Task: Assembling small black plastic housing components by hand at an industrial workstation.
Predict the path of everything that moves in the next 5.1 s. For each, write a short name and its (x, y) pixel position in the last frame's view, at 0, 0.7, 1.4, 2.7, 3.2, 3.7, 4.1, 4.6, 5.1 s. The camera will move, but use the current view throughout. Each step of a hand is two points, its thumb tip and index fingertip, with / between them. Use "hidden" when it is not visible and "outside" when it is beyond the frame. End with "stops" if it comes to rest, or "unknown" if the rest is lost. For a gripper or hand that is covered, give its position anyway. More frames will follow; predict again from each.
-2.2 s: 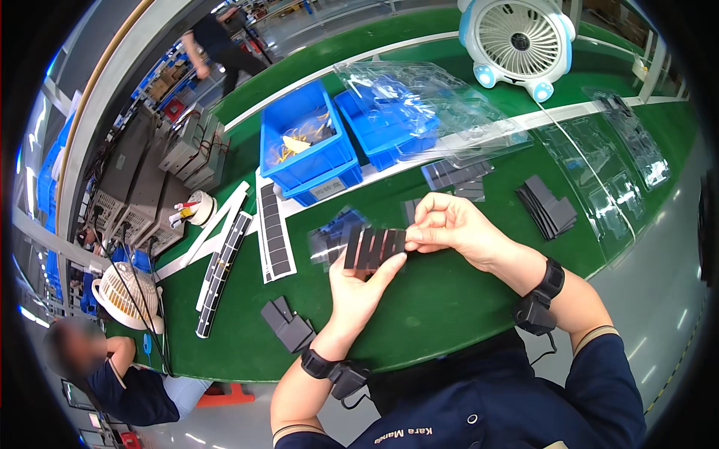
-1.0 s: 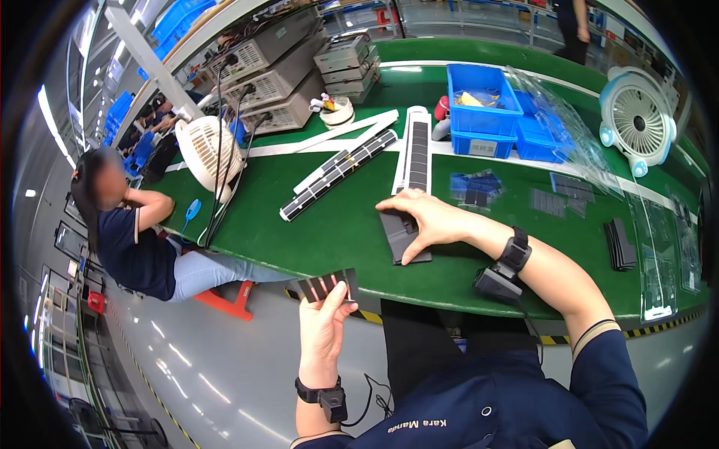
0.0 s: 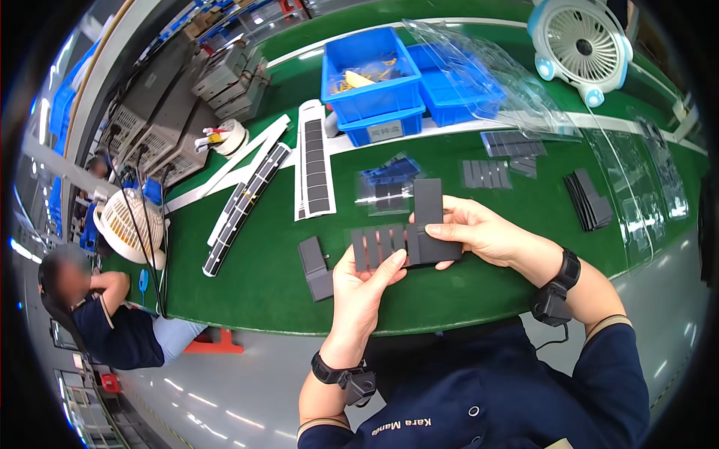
clear sheet of black adhesive strips: (380, 246) (383, 250) (382, 252) (383, 251) (384, 251) (387, 250) (392, 267) (393, 266) (392, 251)
left hand: (401, 255)/(390, 236) (402, 258)/(394, 243) (401, 258)/(393, 245) (401, 259)/(393, 244) (402, 257)/(393, 242) (405, 256)/(396, 242) (408, 254)/(404, 244) (408, 250)/(401, 251) (397, 253)/(409, 251)
right hand: (428, 226)/(410, 212) (427, 228)/(407, 211) (427, 227)/(407, 210) (427, 227)/(408, 212) (424, 239)/(408, 209) (423, 264)/(411, 206) (422, 276)/(408, 215) (422, 276)/(409, 220) (423, 252)/(413, 224)

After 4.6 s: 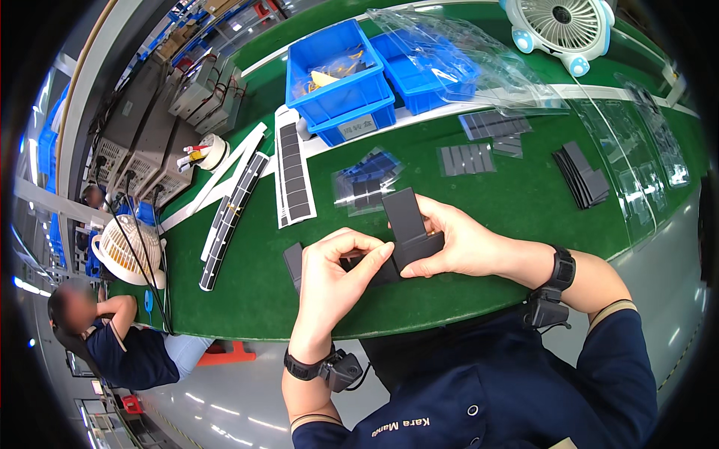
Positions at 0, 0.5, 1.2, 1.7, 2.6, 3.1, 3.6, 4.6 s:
clear sheet of black adhesive strips: (373, 267) (370, 252) (351, 251) (333, 243) (333, 243) (333, 243) (333, 243) hidden
black L-shaped plastic housing: (410, 232) (415, 220) (396, 230) (397, 227) (396, 235) (400, 225) (397, 221) (403, 213)
left hand: (389, 249)/(383, 249) (376, 253)/(391, 249) (366, 253)/(357, 246) (367, 227)/(370, 249) (370, 225)/(405, 226) (358, 227)/(390, 236) (372, 247)/(370, 239) (379, 237)/(344, 194)
right hand: (405, 274)/(389, 217) (403, 249)/(392, 220) (405, 247)/(405, 230) (404, 245)/(403, 227) (403, 252)/(396, 231) (406, 244)/(403, 226) (401, 244)/(409, 225) (408, 229)/(413, 214)

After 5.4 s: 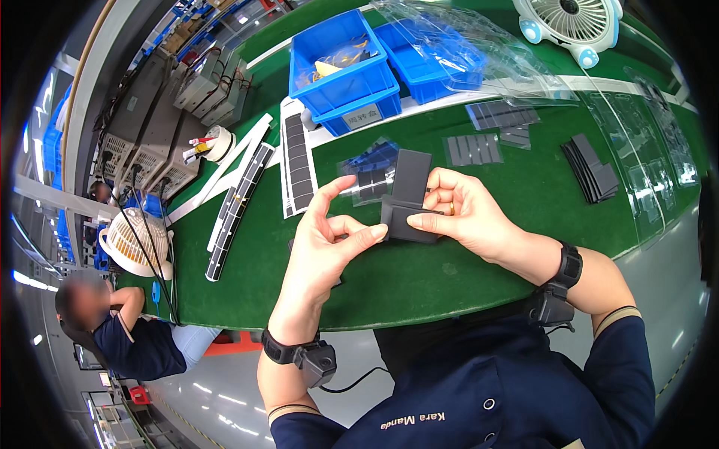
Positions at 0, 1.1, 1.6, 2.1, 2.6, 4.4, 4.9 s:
black L-shaped plastic housing: (409, 201) (408, 198) (408, 199) (408, 200) (408, 201) (409, 205) (430, 272)
left hand: (382, 229)/(349, 183) (380, 228)/(358, 189) (381, 228)/(355, 194) (381, 229)/(356, 196) (388, 228)/(356, 188) (389, 231)/(385, 213) (406, 299)/(421, 298)
right hand: (412, 220)/(423, 203) (412, 216)/(421, 199) (411, 216)/(418, 200) (411, 216)/(419, 200) (411, 219)/(418, 201) (412, 224)/(405, 199) (430, 268)/(432, 261)

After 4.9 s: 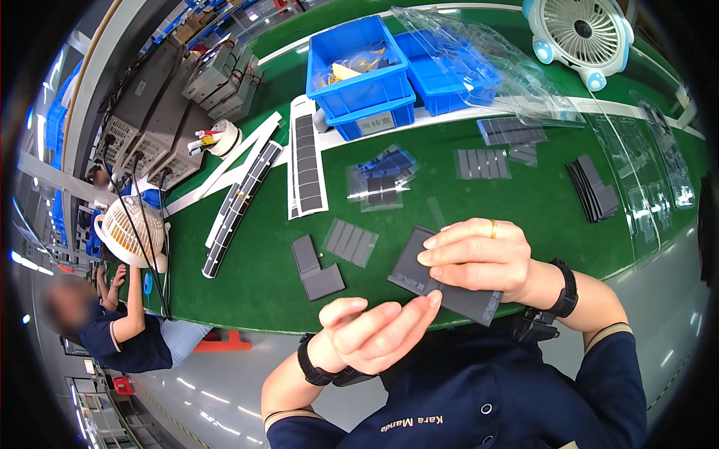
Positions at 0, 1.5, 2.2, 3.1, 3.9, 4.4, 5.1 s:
black L-shaped plastic housing: (440, 281) (443, 288) (444, 292) (429, 239) (603, 182) (591, 184) (597, 188)
left hand: (414, 306)/(430, 305) (409, 325)/(430, 310) (389, 291)/(404, 284) (399, 271)/(402, 253) (397, 286)/(401, 276) (408, 289)/(412, 279) (408, 294)/(411, 284)
right hand: (441, 277)/(443, 270) (445, 281)/(456, 285) (441, 283)/(446, 283) (431, 220)/(422, 206) (594, 170)/(585, 150) (582, 180)/(589, 143) (384, 261)/(376, 251)

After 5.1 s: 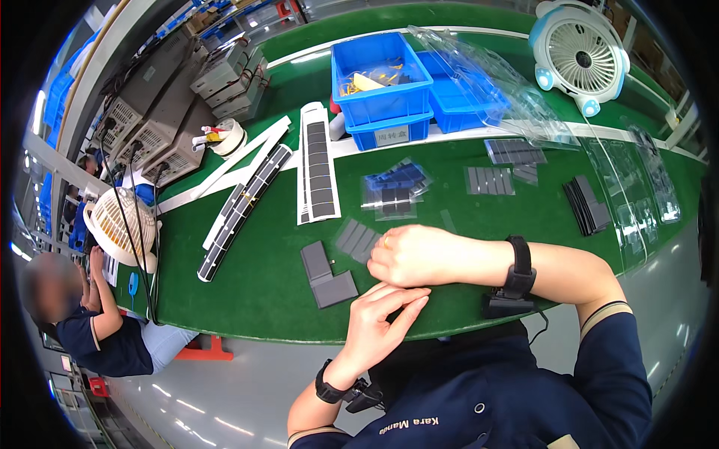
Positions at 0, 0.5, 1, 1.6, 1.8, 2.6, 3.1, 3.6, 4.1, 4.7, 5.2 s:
clear sheet of black adhesive strips: (358, 240) (374, 270) (374, 285) (368, 274) (411, 318) (331, 337) (325, 335) (330, 304) (391, 262) stops
black L-shaped plastic housing: (326, 277) (326, 277) (326, 277) (326, 277) (326, 277) (326, 277) (322, 277) (393, 243) (428, 239) stops
small clear backing film strip: hidden hidden (401, 279) (416, 194) hidden hidden hidden hidden hidden hidden hidden
left hand: (420, 301)/(423, 291) (374, 270)/(395, 270) (387, 279)/(388, 273) (379, 281)/(374, 267) (405, 307)/(407, 304) (340, 330)/(336, 322) (335, 329)/(330, 319) (351, 301)/(349, 296) (411, 269)/(397, 248) stops
right hand: (394, 270)/(386, 259) (419, 275)/(412, 277) (413, 266)/(415, 248) (434, 202)/(435, 193) (381, 258)/(375, 245) (343, 306)/(295, 255) (344, 296)/(280, 248) (385, 228)/(366, 224) (427, 232)/(405, 216) stops

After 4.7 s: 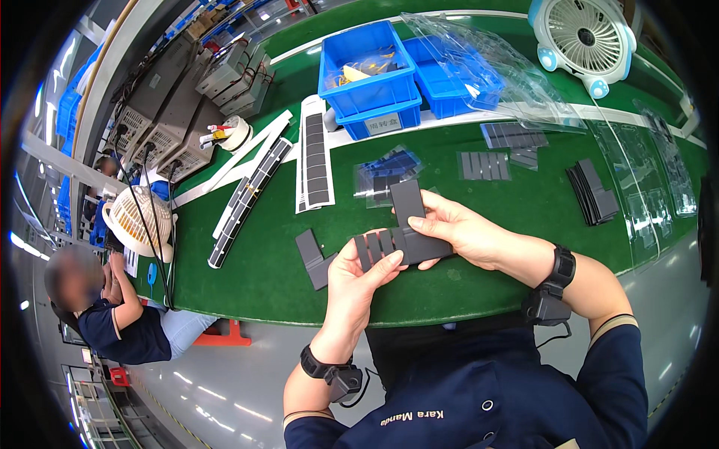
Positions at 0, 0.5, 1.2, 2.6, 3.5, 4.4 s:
clear sheet of black adhesive strips: (377, 248) (377, 247) (379, 260) (382, 247) (335, 234) (318, 231)
black L-shaped plastic housing: (416, 227) (416, 226) (415, 231) (421, 220) (409, 214) (403, 233)
left hand: (398, 255)/(388, 234) (398, 254)/(388, 234) (397, 250)/(395, 242) (398, 249)/(409, 251) (340, 233)/(331, 205) (373, 230)/(403, 234)
right hand: (411, 219)/(395, 203) (411, 218)/(395, 203) (409, 267)/(395, 216) (408, 247)/(397, 209) (407, 238)/(403, 211) (405, 256)/(392, 226)

